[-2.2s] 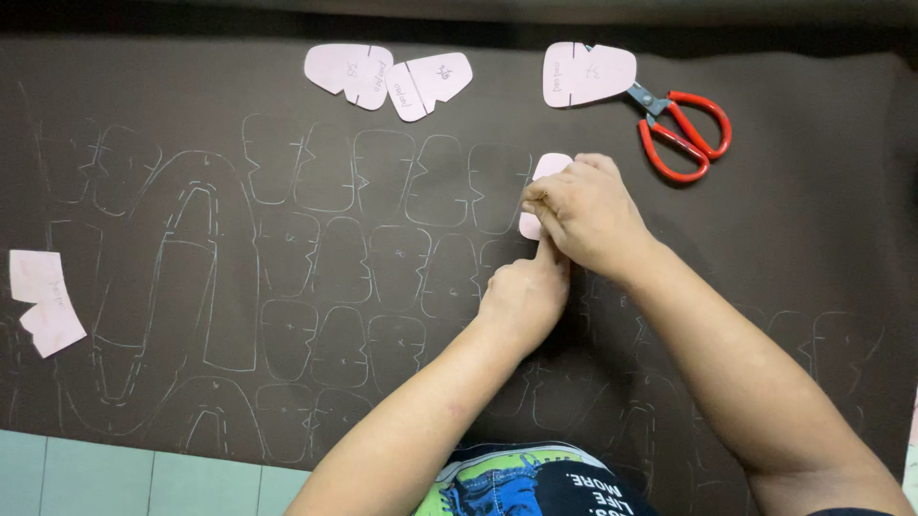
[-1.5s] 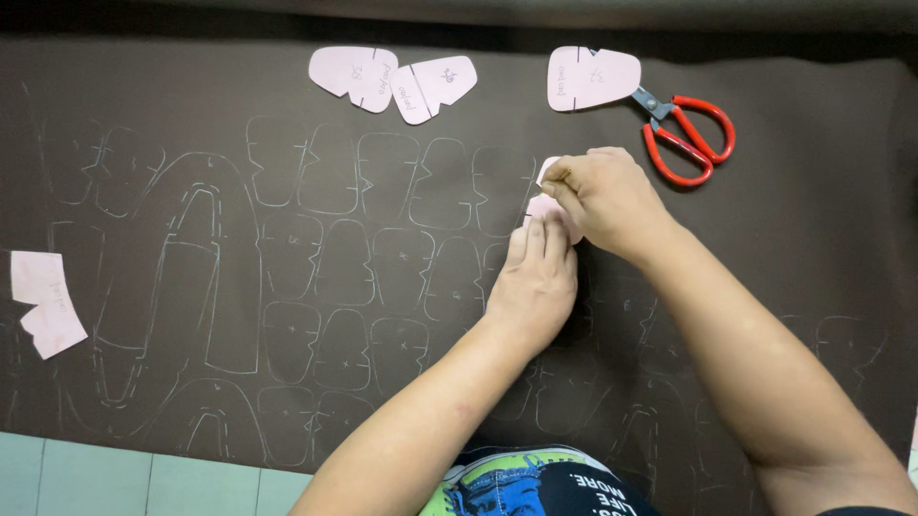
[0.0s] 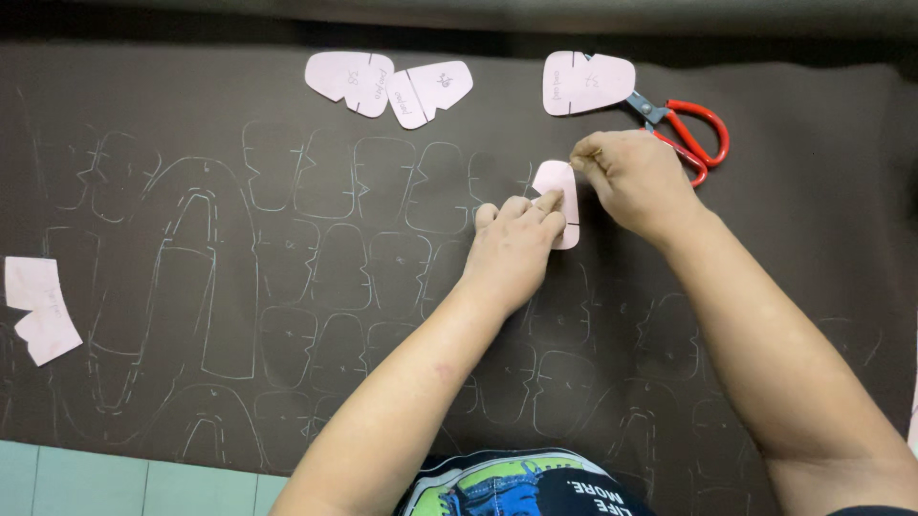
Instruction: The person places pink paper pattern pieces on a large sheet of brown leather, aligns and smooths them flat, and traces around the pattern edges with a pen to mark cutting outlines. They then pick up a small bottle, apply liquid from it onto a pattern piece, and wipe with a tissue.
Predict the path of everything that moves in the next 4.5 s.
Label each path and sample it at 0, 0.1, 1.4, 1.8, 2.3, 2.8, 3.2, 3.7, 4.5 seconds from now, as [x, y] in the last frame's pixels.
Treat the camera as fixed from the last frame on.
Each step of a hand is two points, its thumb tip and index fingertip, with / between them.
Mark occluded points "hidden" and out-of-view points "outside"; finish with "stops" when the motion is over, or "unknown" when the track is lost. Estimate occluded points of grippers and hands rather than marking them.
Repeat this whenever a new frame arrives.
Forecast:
pink notched paper pattern piece: [555, 204] [557, 205] [558, 206] [559, 207] [558, 200] [554, 206] [625, 148] [615, 238] [633, 229]
thin yellow pen: [577, 158] [572, 158] [593, 228] [589, 252] [585, 217] [582, 182] [598, 231] [618, 289] [639, 277]
left hand: [542, 243]/[553, 228] [543, 241]/[555, 230] [541, 228]/[563, 208] [532, 238]/[539, 226] [528, 227]/[540, 217] [524, 226]/[523, 187] [510, 220]/[517, 181] [524, 231]/[528, 184] [520, 224]/[532, 185]
right hand: [577, 161]/[578, 158] [576, 162]/[575, 155] [599, 230]/[598, 223] [583, 258]/[587, 252] [531, 248]/[533, 242] [577, 198]/[575, 156] [678, 133]/[699, 137] [611, 290]/[617, 276] [627, 282]/[635, 262]

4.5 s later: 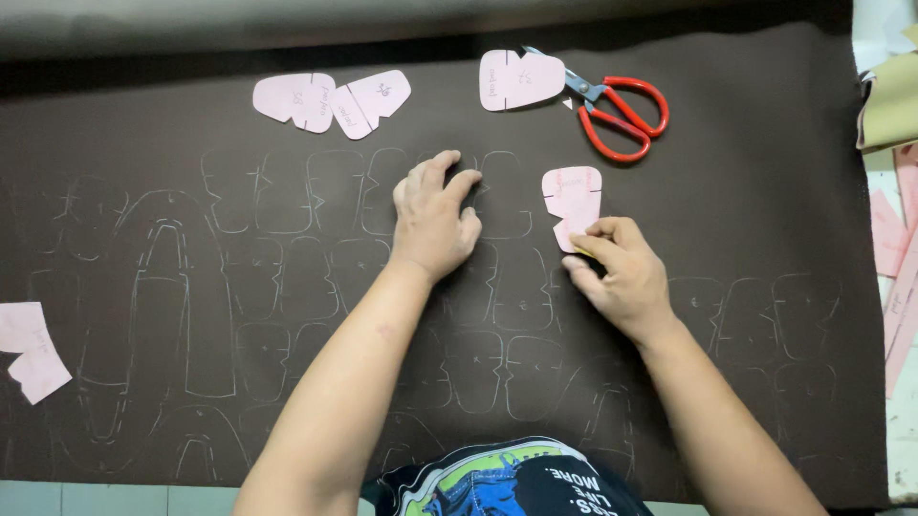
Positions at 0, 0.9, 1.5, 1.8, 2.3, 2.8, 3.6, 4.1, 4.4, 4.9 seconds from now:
thin yellow pen: [585, 252] [612, 203] [605, 196] [605, 198] [607, 198] [604, 201] [608, 195] [609, 199] [606, 200] hidden
left hand: [471, 216]/[476, 177] [541, 263]/[524, 179] [544, 260]/[529, 187] [539, 255]/[530, 187] [545, 262]/[529, 183] [543, 259]/[529, 184] [545, 255]/[531, 181] [544, 254]/[541, 226] [543, 259]/[541, 225] [570, 277]/[553, 236]
right hand: [575, 258]/[580, 238] [587, 238]/[605, 169] [583, 241]/[588, 171] [583, 242]/[587, 171] [581, 241]/[590, 171] [581, 241]/[586, 176] [581, 231]/[590, 174] [581, 231]/[589, 177] [580, 232]/[591, 178] [582, 203]/[577, 196]

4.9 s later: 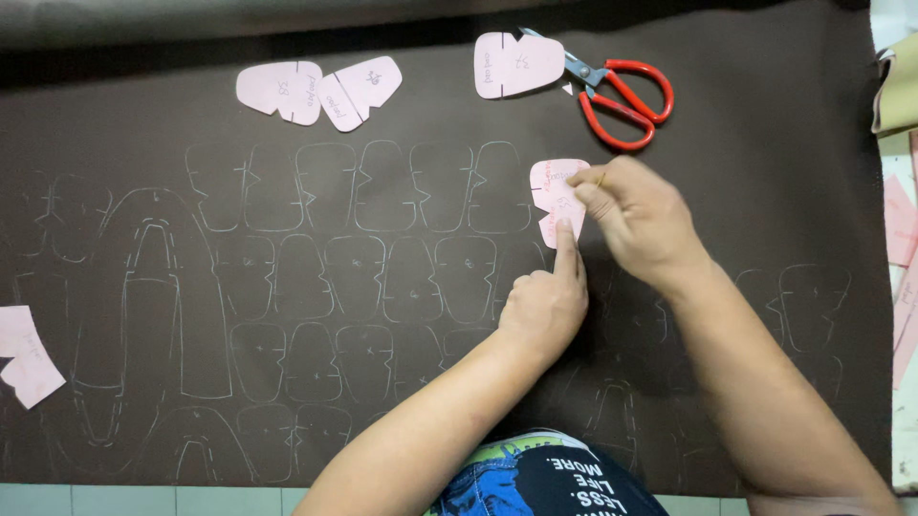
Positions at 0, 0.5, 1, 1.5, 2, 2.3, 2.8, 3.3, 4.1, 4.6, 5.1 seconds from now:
thin yellow pen: hidden hidden hidden hidden hidden hidden [598, 157] [606, 184] [584, 253] [554, 252] hidden
left hand: [573, 269]/[555, 228] [574, 280]/[566, 261] [574, 277]/[566, 238] [571, 272]/[567, 237] [568, 266]/[564, 246] [567, 267]/[564, 248] [566, 269]/[562, 252] [559, 268]/[562, 243] [537, 238]/[550, 243] [533, 240]/[552, 236] [514, 254]/[514, 225]
right hand: [585, 194]/[580, 187] [546, 243]/[549, 237] [558, 222]/[555, 215] [538, 199]/[538, 193] [539, 185]/[542, 182] [532, 174]/[533, 170] [587, 161]/[589, 156] [592, 188]/[590, 180] [580, 257]/[576, 246] [546, 250]/[547, 242] [555, 226]/[587, 166]

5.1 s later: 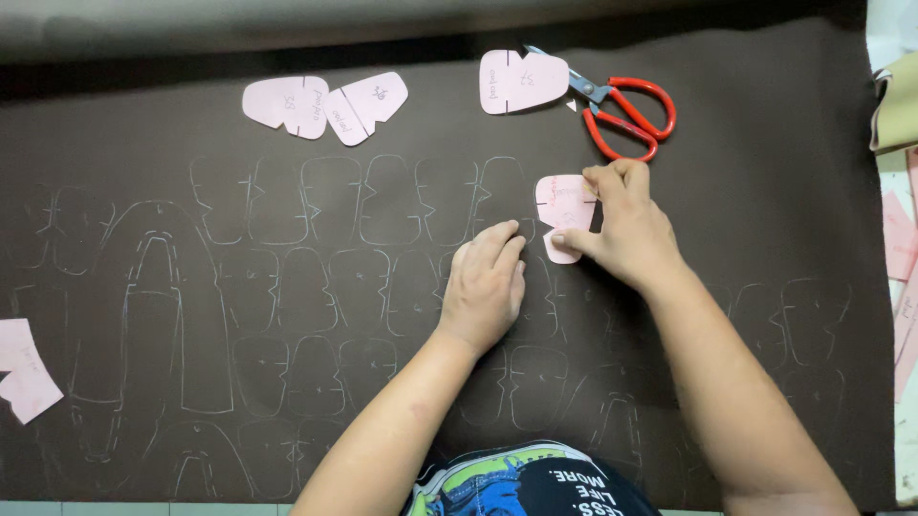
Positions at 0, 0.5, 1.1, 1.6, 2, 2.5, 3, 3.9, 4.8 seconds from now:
pink notched paper pattern piece: [565, 216] [612, 214] [505, 204] [507, 204] [505, 203] [507, 203] [505, 202] [505, 201] [589, 410]
thin yellow pen: hidden hidden [586, 250] [585, 250] [584, 250] [584, 250] [587, 204] [540, 185] [666, 352]
left hand: [520, 269]/[521, 240] [522, 259]/[524, 238] [501, 234]/[482, 183] [503, 234]/[481, 183] [499, 230]/[478, 183] [503, 234]/[482, 185] [504, 230]/[478, 184] [505, 231]/[483, 183] [503, 440]/[504, 403]
right hand: [561, 241]/[593, 182] [640, 245]/[649, 236] [566, 264]/[571, 238] [567, 264]/[572, 237] [567, 264]/[570, 239] [565, 264]/[571, 239] [596, 215]/[584, 209] [531, 189]/[526, 177] [620, 402]/[623, 373]

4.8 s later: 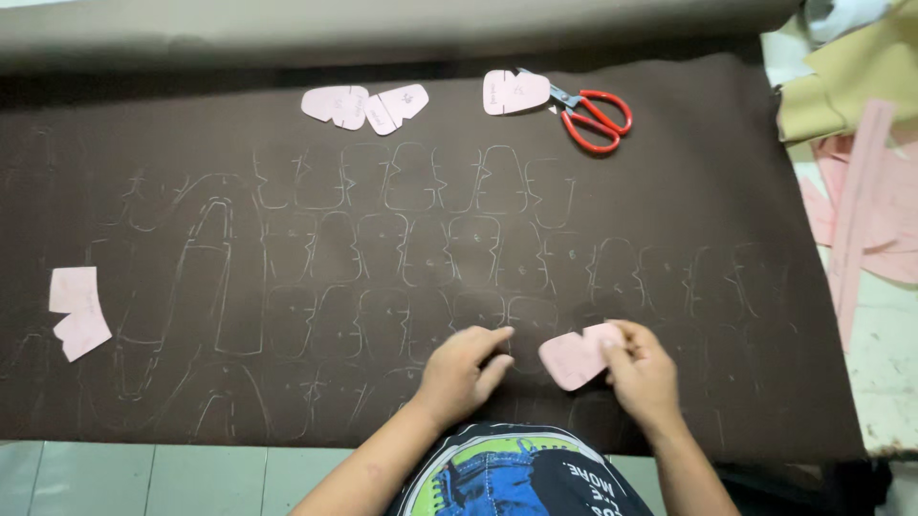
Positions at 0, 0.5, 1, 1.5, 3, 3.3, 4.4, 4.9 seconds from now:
pink notched paper pattern piece: [579, 355] [661, 374] [654, 366] [649, 364] [669, 348] [745, 375] [701, 329] [703, 336]
thin yellow pen: [638, 286] [701, 365] hidden hidden hidden hidden hidden hidden
left hand: [505, 364]/[506, 332] [460, 385]/[451, 341] [453, 386]/[445, 339] [454, 381]/[445, 334] [459, 384]/[452, 339] [458, 383]/[452, 339] [292, 255]/[249, 225] [270, 232]/[201, 207]
right hand: [605, 343]/[607, 323] [677, 357]/[684, 347] [669, 355]/[674, 364] [668, 349]/[668, 356] [707, 340]/[703, 344] [748, 332]/[736, 338] [689, 272]/[687, 257] [700, 275]/[697, 262]

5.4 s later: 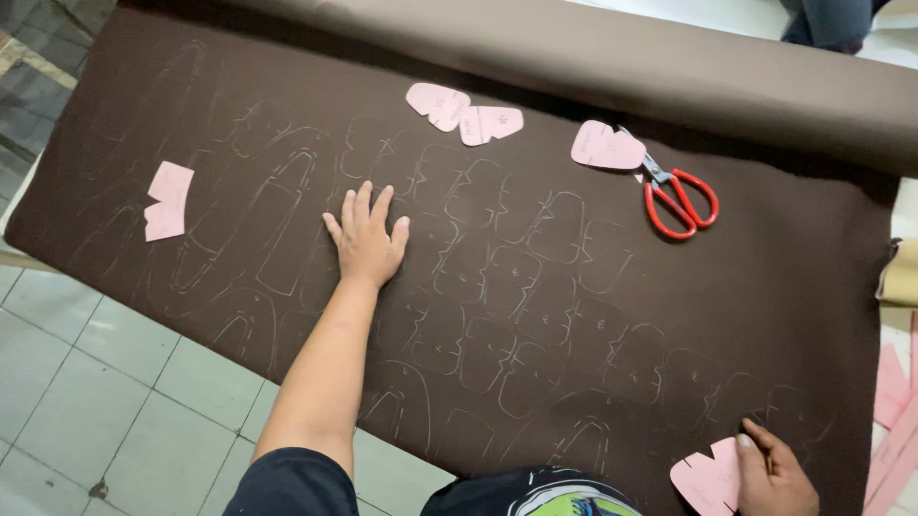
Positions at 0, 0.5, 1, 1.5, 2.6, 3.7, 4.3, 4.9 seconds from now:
pink notched paper pattern piece: [710, 479] [709, 478] [699, 471] [697, 471] outside [575, 442] [559, 448] [554, 447]
left hand: [410, 217]/[389, 176] [474, 242]/[468, 206] [543, 275]/[540, 234] [543, 275]/[540, 235] [507, 451]/[497, 405] [303, 256]/[295, 230] [317, 177]/[288, 143] [431, 225]/[430, 191]
right hand: [741, 433]/[745, 417] [743, 440]/[750, 424] [743, 437]/[744, 425] [741, 437]/[747, 426] [695, 511]/[700, 490] [608, 388]/[633, 380] [590, 416]/[618, 406] [590, 423]/[612, 414]

